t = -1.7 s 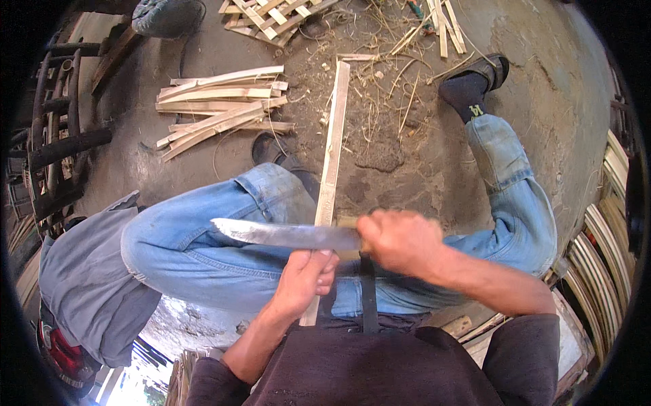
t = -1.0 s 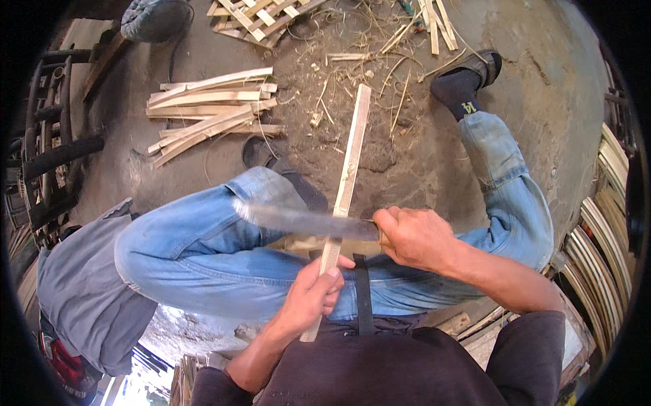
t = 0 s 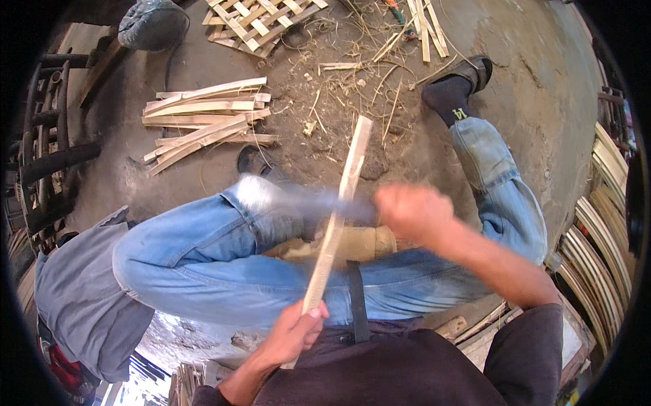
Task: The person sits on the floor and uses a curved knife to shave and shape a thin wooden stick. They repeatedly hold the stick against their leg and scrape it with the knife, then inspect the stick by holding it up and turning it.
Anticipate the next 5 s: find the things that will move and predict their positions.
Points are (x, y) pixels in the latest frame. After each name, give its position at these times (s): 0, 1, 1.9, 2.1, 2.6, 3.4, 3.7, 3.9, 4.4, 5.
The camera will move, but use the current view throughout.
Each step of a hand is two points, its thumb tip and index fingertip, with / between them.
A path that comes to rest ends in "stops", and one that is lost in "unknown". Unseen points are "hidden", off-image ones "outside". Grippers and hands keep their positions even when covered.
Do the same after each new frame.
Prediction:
curved knife with wooden handle: (341, 206) (307, 273) (333, 227) (336, 207) (347, 173) (378, 131) (312, 266) (350, 182) (319, 285) (369, 146)
flat bamboo strip: (332, 239) (288, 232) (308, 251) (305, 246) (314, 253) (319, 252) (296, 259) (308, 270) (296, 261) (301, 264)
left hand: (319, 310)/(325, 317) (281, 287)/(298, 307) (293, 308)/(304, 330) (289, 303)/(297, 325) (297, 310)/(303, 333) (299, 314)/(313, 322) (291, 294)/(308, 301) (298, 310)/(313, 316) (283, 300)/(299, 308) (292, 310)/(302, 306)
right hand: (386, 213)/(388, 204) (351, 276)/(357, 260) (375, 253)/(379, 239) (377, 227)/(382, 215) (389, 197)/(394, 183) (348, 162)/(355, 156) (352, 259)/(365, 241) (391, 211)/(396, 202) (367, 273)/(368, 263) (394, 185)/(407, 164)

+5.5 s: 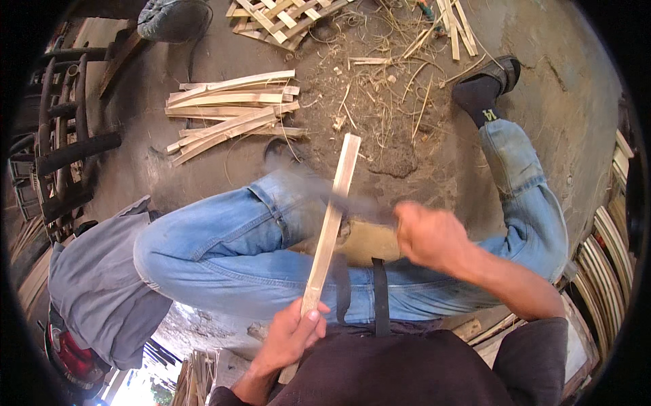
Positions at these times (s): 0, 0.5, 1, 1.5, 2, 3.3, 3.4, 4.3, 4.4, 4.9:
curved knife with wooden handle: (361, 207) (380, 153) (398, 145) (350, 251) (358, 223) (336, 242) (333, 254) (366, 174) (369, 185) (333, 248)
flat bamboo strip: (322, 256) (316, 246) (322, 252) (321, 242) (327, 252) (316, 274) (314, 273) (316, 279) (321, 284) (317, 279)
left hand: (315, 311)/(323, 309) (300, 302)/(318, 306) (307, 310)/(319, 317) (309, 306)/(316, 309) (313, 312)/(319, 316) (317, 280)/(338, 285) (316, 278)/(334, 282) (322, 295)/(335, 303) (323, 297)/(336, 305) (322, 286)/(334, 291)
right hand: (400, 228)/(409, 219) (411, 195)/(413, 180) (430, 179)/(436, 168) (399, 261)/(407, 249) (404, 240)/(411, 223) (382, 257)/(389, 244) (384, 266)/(387, 255) (403, 209)/(411, 199) (408, 227)/(416, 208) (372, 271)/(380, 258)

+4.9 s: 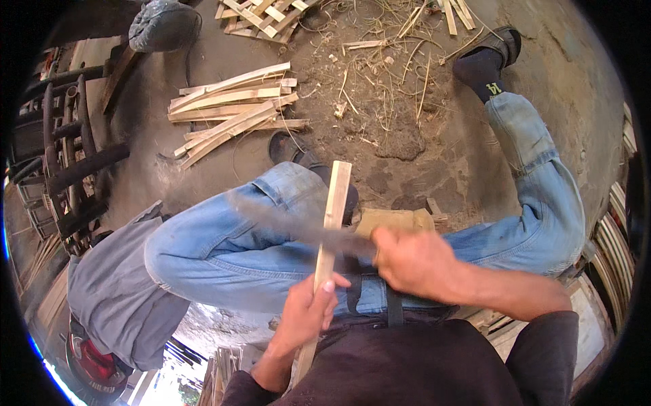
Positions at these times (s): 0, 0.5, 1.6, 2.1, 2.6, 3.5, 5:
curved knife with wooden handle: (338, 240) (341, 241) (378, 124) (337, 283) (353, 217) (338, 260) (364, 188)
flat bamboo strip: (324, 272) (328, 271) (333, 271) (317, 236) (319, 242) (314, 271) (322, 258)
left hand: (329, 279)/(342, 283) (332, 281)/(346, 289) (337, 282)/(349, 271) (310, 288)/(322, 294) (310, 292)/(321, 301) (317, 282)/(329, 286) (316, 298)/(328, 301)
right hand: (380, 261)/(387, 247) (394, 238)/(397, 226) (348, 174)/(359, 158) (384, 279)/(393, 266) (398, 236)/(402, 219) (384, 270)/(388, 252) (411, 205)/(417, 196)

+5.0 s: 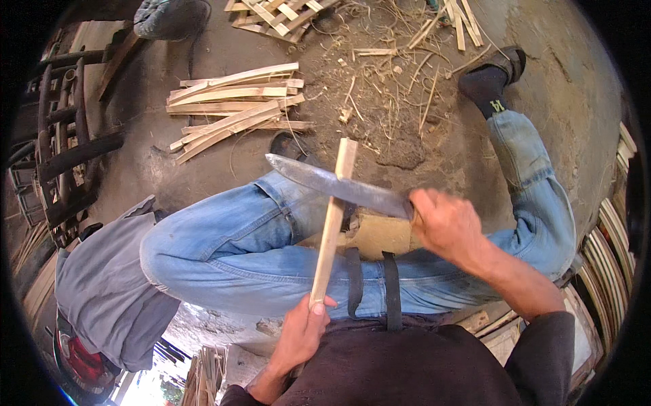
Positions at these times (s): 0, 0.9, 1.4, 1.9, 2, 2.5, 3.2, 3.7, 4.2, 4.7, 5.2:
curved knife with wooden handle: (371, 197) (403, 129) (342, 301) (384, 202) (354, 261) (347, 220) (377, 152) (386, 178) (343, 253) (365, 182) (367, 206)
flat bamboo strip: (324, 264) (330, 265) (328, 259) (332, 263) (328, 256) (319, 250) (332, 279) (319, 280) (311, 254) (321, 255) (325, 259)
left hand: (318, 304)/(328, 307) (321, 309)/(334, 316) (311, 302)/(324, 304) (317, 306)/(329, 314) (315, 295)/(329, 305) (309, 284)/(325, 290) (328, 293)/(340, 296) (319, 298)/(329, 305) (319, 310)/(326, 300) (314, 297)/(328, 291) (313, 297)/(322, 282)
right hand: (416, 216)/(423, 208) (432, 171)/(434, 164) (387, 288)/(386, 277) (428, 224)/(435, 217) (405, 253)/(412, 249) (398, 246)/(402, 235) (353, 200)/(360, 185) (409, 208)/(418, 196) (391, 236)/(398, 218) (410, 211)/(417, 203) (413, 216)/(422, 200)

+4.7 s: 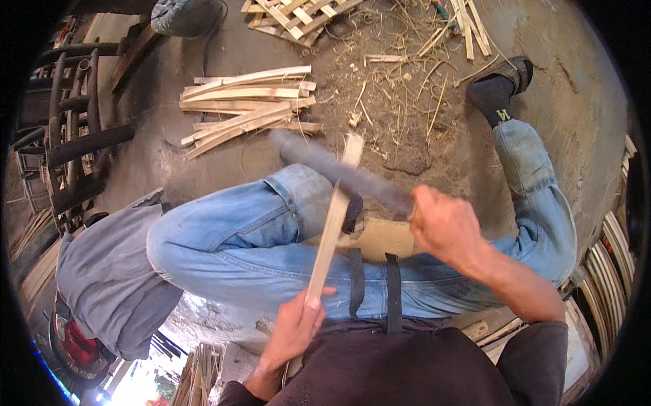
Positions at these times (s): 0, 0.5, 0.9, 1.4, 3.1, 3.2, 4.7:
curved knife with wooden handle: (371, 187) (373, 210) (357, 244) (413, 149) (404, 138) (393, 153) (354, 280)
flat bamboo strip: (324, 256) (332, 261) (316, 251) (333, 267) (360, 263) (350, 257) (335, 254)
left hand: (316, 297)/(330, 292) (315, 297)/(324, 283) (303, 282)/(321, 276) (312, 305)/(328, 296) (332, 306)/(342, 299) (330, 300)/(338, 291) (308, 289)/(320, 293)
right hand: (414, 216)/(420, 209) (417, 222)/(426, 207) (401, 274)/(405, 263) (433, 195)/(436, 179) (378, 191)/(390, 180) (376, 203)/(388, 191) (401, 263)/(406, 255)

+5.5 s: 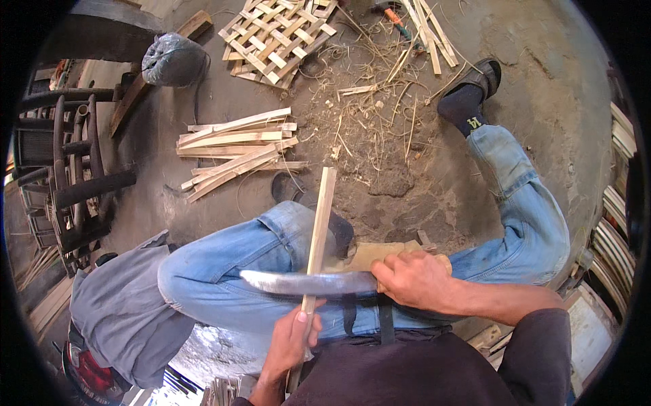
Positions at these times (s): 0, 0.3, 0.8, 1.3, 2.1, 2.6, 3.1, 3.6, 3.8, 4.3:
curved knife with wooden handle: (344, 282) (351, 244) (419, 165) (367, 236) (456, 51) (490, 121) (480, 119) (436, 121) (399, 149) (363, 150)
flat bamboo strip: (312, 276) (312, 282) (287, 207) (288, 180) (434, 20) (440, 24) stops
flat bamboo strip: (234, 122) (234, 122) (234, 122) (234, 122) (234, 122) (216, 133) (211, 116) (206, 83) (292, 87) (331, 90)
left hand: (303, 311)/(321, 304) (298, 310)/(309, 294) (286, 235)/(307, 226) (214, 83)/(244, 57) (191, 157)/(191, 145) (241, 126)/(243, 120) (228, 107)/(230, 100) (166, 58)/(161, 45) (239, 53)/(235, 40) (225, 60)/(258, 77)
right hand: (391, 266)/(394, 258) (397, 242)/(400, 233) (389, 195)/(395, 195) (366, 296)/(362, 282) (455, 65)/(468, 61) (487, 155)/(489, 153) (478, 159)/(481, 152) (427, 162)/(429, 149) (392, 179)/(401, 160) (350, 181)/(370, 157)

